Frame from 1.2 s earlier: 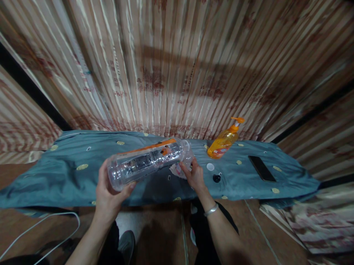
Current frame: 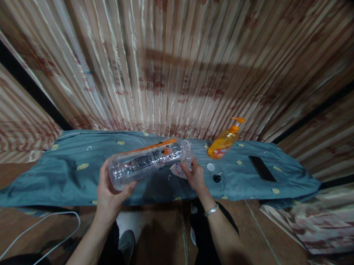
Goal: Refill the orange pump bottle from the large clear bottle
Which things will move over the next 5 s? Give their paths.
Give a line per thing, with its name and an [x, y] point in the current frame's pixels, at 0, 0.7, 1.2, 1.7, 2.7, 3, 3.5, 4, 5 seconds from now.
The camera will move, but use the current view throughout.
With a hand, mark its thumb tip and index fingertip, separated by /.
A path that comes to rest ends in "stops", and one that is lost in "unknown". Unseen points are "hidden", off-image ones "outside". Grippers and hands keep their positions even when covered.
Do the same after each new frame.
large clear plastic bottle with orange label: [149, 163] [150, 163] [151, 165] [151, 167] stops

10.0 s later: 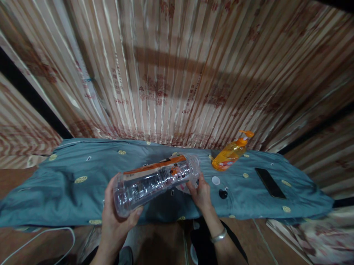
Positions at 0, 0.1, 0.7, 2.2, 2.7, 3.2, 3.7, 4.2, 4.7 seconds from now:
left hand: [140, 199]/[118, 175] [140, 199]/[118, 175] [141, 199]/[119, 175] [139, 203]/[116, 181] [137, 203]/[114, 182] [137, 202]/[114, 181] [137, 202]/[115, 180] [140, 202]/[117, 180] [141, 202]/[118, 179]

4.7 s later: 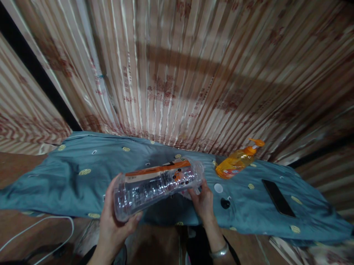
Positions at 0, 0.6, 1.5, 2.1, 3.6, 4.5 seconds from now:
large clear plastic bottle with orange label: [158, 188] [158, 188] [158, 186] [157, 187] [155, 180] [154, 184]
right hand: [189, 184]/[192, 178] [189, 184]/[198, 171] [189, 184]/[196, 171] stops

